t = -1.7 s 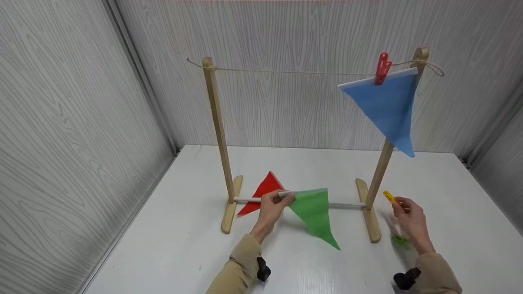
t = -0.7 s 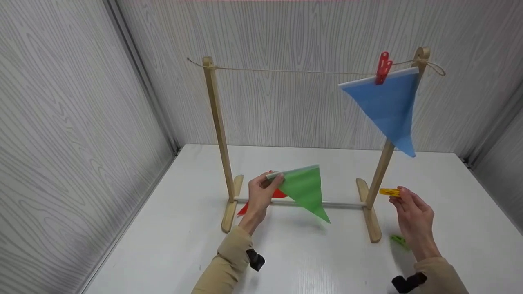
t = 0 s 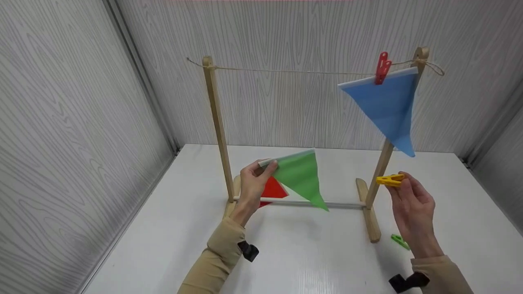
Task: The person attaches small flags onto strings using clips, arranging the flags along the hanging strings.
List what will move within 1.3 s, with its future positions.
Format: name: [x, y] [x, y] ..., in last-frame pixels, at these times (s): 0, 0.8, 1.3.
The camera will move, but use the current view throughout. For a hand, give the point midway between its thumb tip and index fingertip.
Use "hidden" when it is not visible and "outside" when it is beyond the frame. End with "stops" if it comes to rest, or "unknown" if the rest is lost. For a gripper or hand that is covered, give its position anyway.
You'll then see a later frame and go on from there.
green triangular flag: [301, 173] [298, 158] [299, 148]
yellow clothespin: [390, 180] [370, 144] [358, 109]
left hand: [274, 159] [270, 141] [271, 127]
right hand: [398, 174] [378, 136] [366, 98]

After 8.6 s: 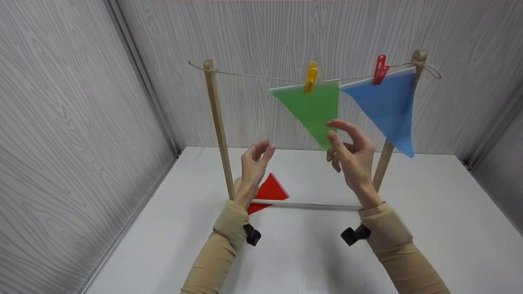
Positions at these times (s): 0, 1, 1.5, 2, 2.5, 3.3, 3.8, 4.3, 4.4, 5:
red triangular flag: [268, 193] [268, 193] [268, 193] [268, 193] [269, 196] [281, 215] [284, 220] [288, 223] [289, 224] [285, 234]
left hand: [268, 142] [269, 190] [272, 204] [272, 210] [271, 213] [273, 211] [277, 216] [278, 221] [279, 221] [283, 222]
right hand: [326, 126] [326, 190] [324, 201] [323, 205] [320, 206] [319, 209] [317, 210] [310, 213] [308, 215] [301, 217]

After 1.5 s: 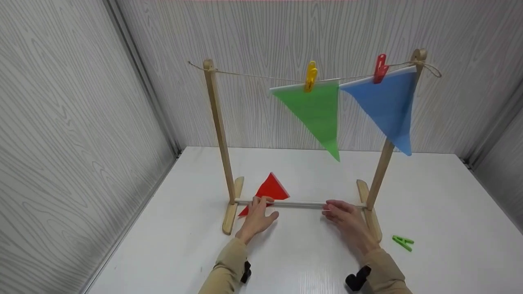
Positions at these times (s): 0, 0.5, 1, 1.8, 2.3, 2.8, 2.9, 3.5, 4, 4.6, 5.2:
red triangular flag: [268, 192] [268, 192] [270, 195] [282, 215] [285, 219] [288, 223] [289, 223] [285, 234] [289, 233] [304, 238] [310, 234]
left hand: [273, 203] [272, 209] [272, 213] [273, 211] [277, 215] [278, 220] [280, 220] [284, 221] [288, 220] [286, 206] [292, 216]
right hand: [324, 200] [323, 204] [321, 206] [320, 208] [318, 209] [311, 213] [308, 214] [302, 216] [306, 213] [311, 210] [312, 207]

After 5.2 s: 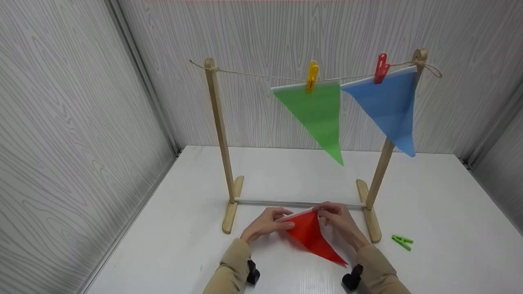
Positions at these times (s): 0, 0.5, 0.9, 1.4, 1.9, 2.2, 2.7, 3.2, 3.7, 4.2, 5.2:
red triangular flag: [310, 234] [308, 226] [306, 224] [305, 223] [304, 223] [305, 223] [305, 223] [305, 223] [305, 223] [305, 223] [296, 215]
green clothespin: [402, 241] [402, 241] [402, 241] [402, 241] [402, 241] [402, 241] [402, 240] [401, 240] [402, 230] [392, 220] [379, 206]
left hand: [291, 215] [285, 213] [283, 208] [282, 207] [282, 208] [282, 208] [282, 208] [283, 208] [282, 209] [282, 207] [275, 200]
right hand: [311, 206] [318, 202] [348, 200] [393, 211] [398, 224] [398, 229] [397, 236] [397, 234] [398, 223] [389, 215] [382, 199]

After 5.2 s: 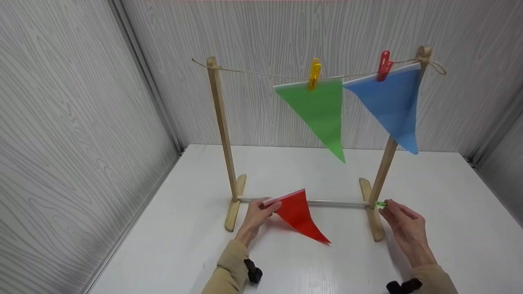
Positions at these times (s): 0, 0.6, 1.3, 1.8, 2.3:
red triangular flag: [298, 213] [284, 200] [276, 181] [265, 165] [255, 146]
green clothespin: [382, 204] [380, 199] [358, 181] [333, 158] [310, 124]
left hand: [278, 199] [271, 182] [258, 163] [248, 145] [236, 124]
right hand: [385, 197] [382, 186] [362, 169] [335, 144] [309, 110]

